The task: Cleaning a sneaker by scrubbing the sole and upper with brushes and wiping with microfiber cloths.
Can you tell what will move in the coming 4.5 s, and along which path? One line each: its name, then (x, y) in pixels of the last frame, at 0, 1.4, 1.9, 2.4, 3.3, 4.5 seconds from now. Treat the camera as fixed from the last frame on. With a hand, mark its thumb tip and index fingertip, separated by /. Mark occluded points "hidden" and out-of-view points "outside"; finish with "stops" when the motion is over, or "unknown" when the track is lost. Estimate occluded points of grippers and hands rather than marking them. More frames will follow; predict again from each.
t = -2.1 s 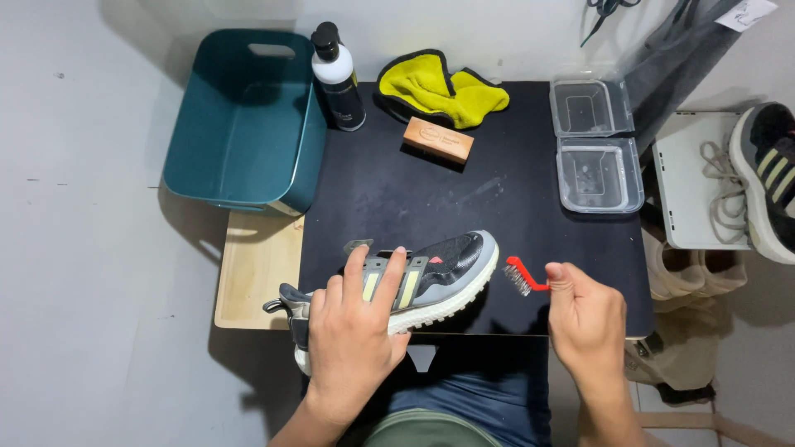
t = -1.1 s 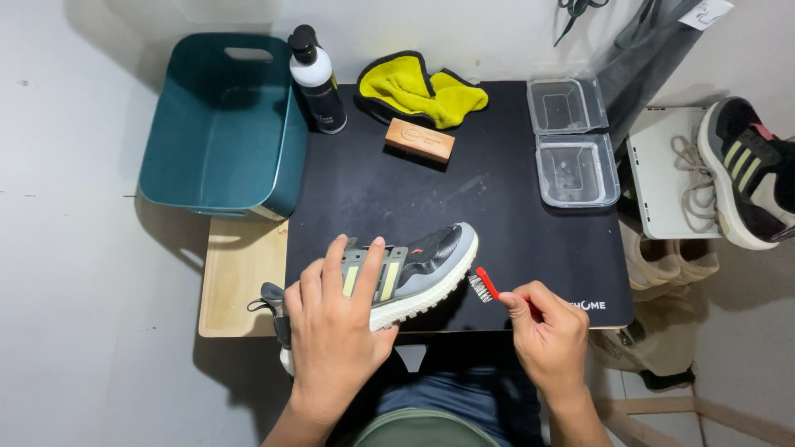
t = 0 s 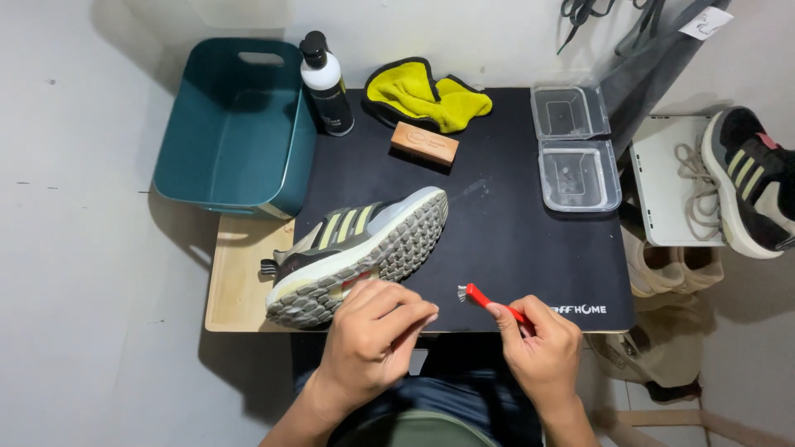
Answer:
grey and black sneaker with pale stripes: (358, 255) (358, 255) (348, 253) (361, 279) (373, 287) (378, 290)
red long-handled brush: (503, 309) (508, 293) (500, 291) (494, 291) (507, 269) (502, 258)
left hand: (429, 311)/(432, 314) (439, 369)/(459, 373) (362, 278)/(331, 218) (374, 312)/(349, 259) (382, 322)/(363, 278) (384, 322)/(371, 283)
right hand: (494, 306)/(513, 329) (502, 282)/(519, 313) (493, 282)/(512, 310) (503, 288)/(490, 296) (479, 273)/(518, 281) (483, 265)/(526, 267)

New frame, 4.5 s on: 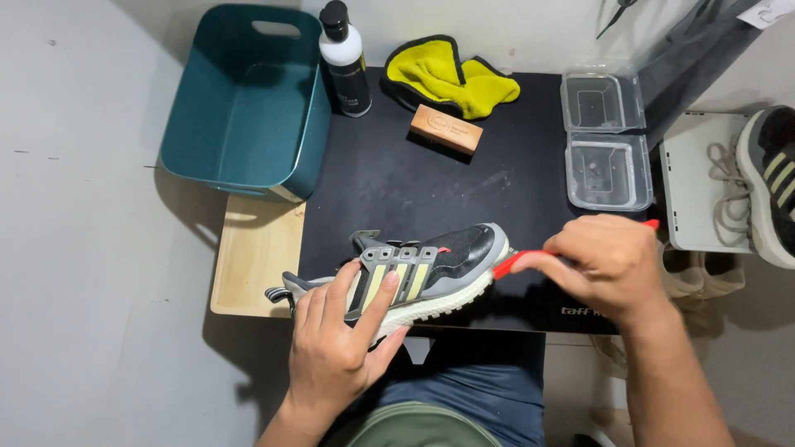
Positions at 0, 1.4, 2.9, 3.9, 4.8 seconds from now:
red long-handled brush: (534, 257) (555, 257) (460, 325) (475, 320) (507, 299)
right hand: (513, 264)/(559, 267) (534, 257)/(588, 271) (426, 336)/(495, 344) (446, 326)/(517, 350) (479, 302)/(533, 318)

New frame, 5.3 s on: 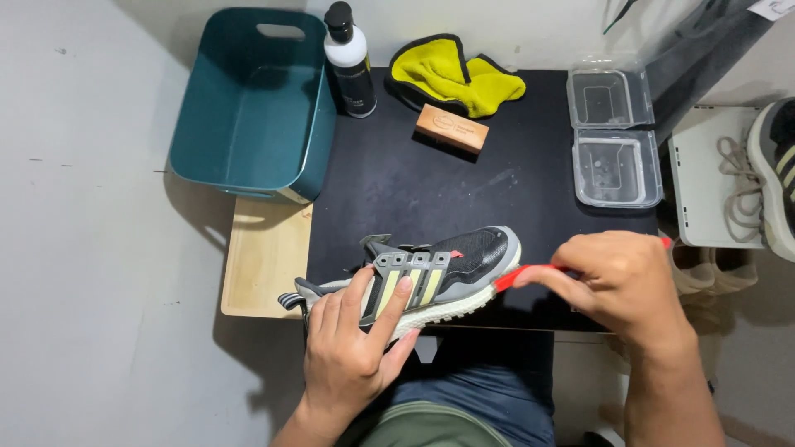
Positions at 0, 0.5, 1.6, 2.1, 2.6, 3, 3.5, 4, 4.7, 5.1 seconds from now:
grey and black sneaker with pale stripes: (412, 287) (411, 286) (411, 283) (399, 271) (414, 304) (418, 280) (428, 267) (426, 267) (429, 276) (431, 270)
red long-handled brush: (547, 268) (562, 246) (574, 249) (555, 311) (538, 324) (546, 327) (527, 307) (555, 302) (556, 313) (546, 276)
left hand: (416, 318)/(405, 280) (415, 319)/(406, 279) (415, 318)/(400, 275) (381, 323)/(359, 248) (378, 352)/(373, 269) (392, 327)/(374, 251) (416, 309)/(403, 240) stops
right hand: (518, 279)/(580, 283) (540, 253)/(594, 261) (569, 246)/(588, 271) (559, 316)/(559, 334) (546, 332)/(548, 349) (548, 329)/(549, 344) (544, 305)/(528, 330) (557, 306)/(560, 340) (539, 309)/(579, 335) (551, 281)/(545, 265)

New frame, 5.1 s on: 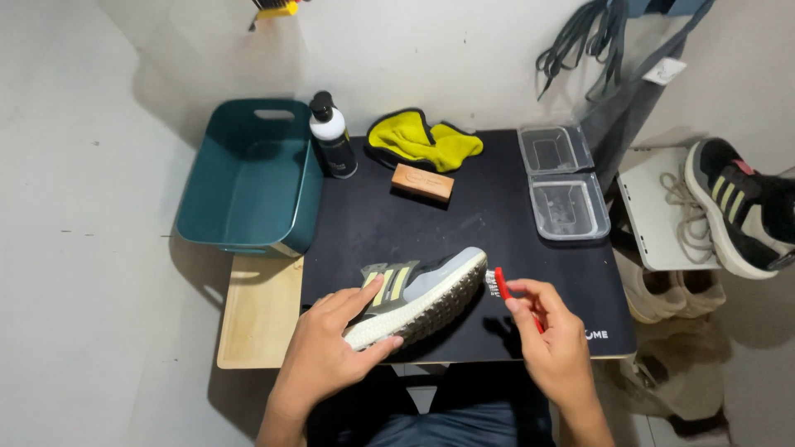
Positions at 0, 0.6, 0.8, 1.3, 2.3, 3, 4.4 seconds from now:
grey and black sneaker with pale stripes: (407, 302) (404, 297) (402, 296) (406, 299) (402, 299) (374, 308) (389, 271)
red long-handled brush: (515, 302) (472, 297) (489, 278) (507, 280) hidden (490, 205) (490, 205)
yellow and grey microfiber cloth: (422, 142) (422, 142) (422, 142) (422, 142) (422, 142) (469, 140) (358, 356)
left hand: (397, 341)/(382, 279) (398, 337)/(383, 276) (401, 335)/(381, 276) (402, 339)/(384, 280) (399, 340)/(380, 278) (350, 359)/(312, 291) (341, 345)/(320, 306)
right hand: (515, 304)/(509, 290) (480, 305)/(475, 290) (506, 283)/(493, 273) (519, 283)/(510, 276) (462, 161)/(474, 160) (490, 140)/(486, 84) (389, 312)/(402, 310)

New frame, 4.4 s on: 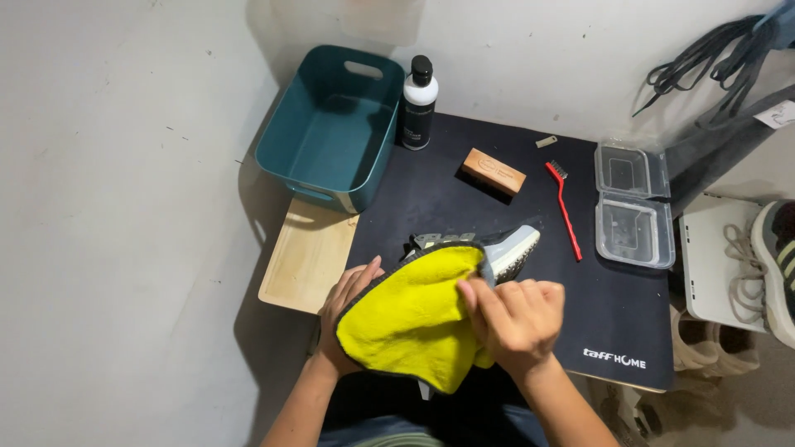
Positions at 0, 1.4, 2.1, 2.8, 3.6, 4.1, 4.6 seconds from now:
grey and black sneaker with pale stripes: (453, 246) (436, 251) (456, 265) (450, 265) (464, 280) (460, 299) (462, 297)
yellow and grey microfiber cloth: (416, 317) (453, 292) (469, 317) (458, 327) (469, 330) (487, 385) (466, 353)
left hand: (389, 306)/(378, 263) (414, 338)/(394, 268) (398, 320)/(392, 271) (386, 315)/(391, 269) (412, 331)/(430, 281) (391, 307)/(417, 294) (399, 321)/(420, 303)
right hand: (461, 281)/(472, 283) (508, 245)/(508, 243) (415, 310)/(417, 307) (363, 334)/(377, 310) (464, 350)/(461, 320) (434, 406)/(437, 390) (445, 376)/(456, 345)

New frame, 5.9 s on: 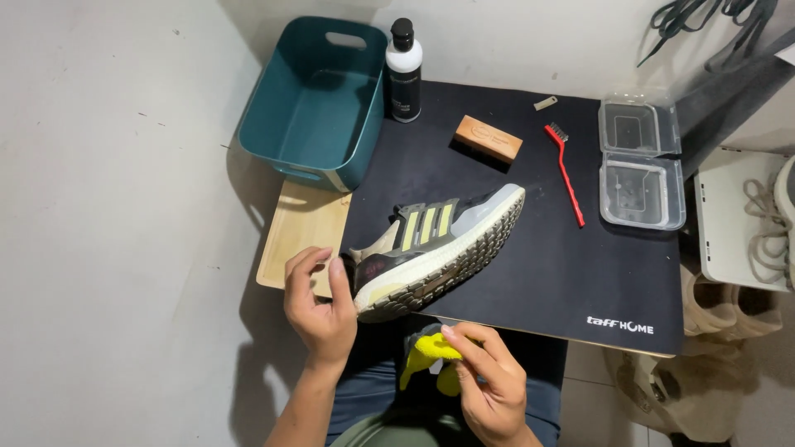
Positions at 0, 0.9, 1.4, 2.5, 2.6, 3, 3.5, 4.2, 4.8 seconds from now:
grey and black sneaker with pale stripes: (435, 255) (435, 255) (435, 255) (445, 236) (443, 235) (441, 234) (443, 238) (456, 245) (447, 243)
yellow and grey microfiber cloth: (432, 358) (445, 369) hidden (467, 286) (463, 289) (468, 278) (470, 290) (478, 303) (491, 293)
left hand: (332, 263)/(330, 255) (419, 396)/(445, 378) (505, 350)/(482, 296) (425, 302)/(428, 230) (425, 302)/(429, 230) (427, 298)/(429, 231) (425, 302)/(427, 232) (433, 308)/(428, 235) (434, 306)/(429, 234)
right hand: (459, 354)/(446, 330) (512, 378)/(534, 362) unknown

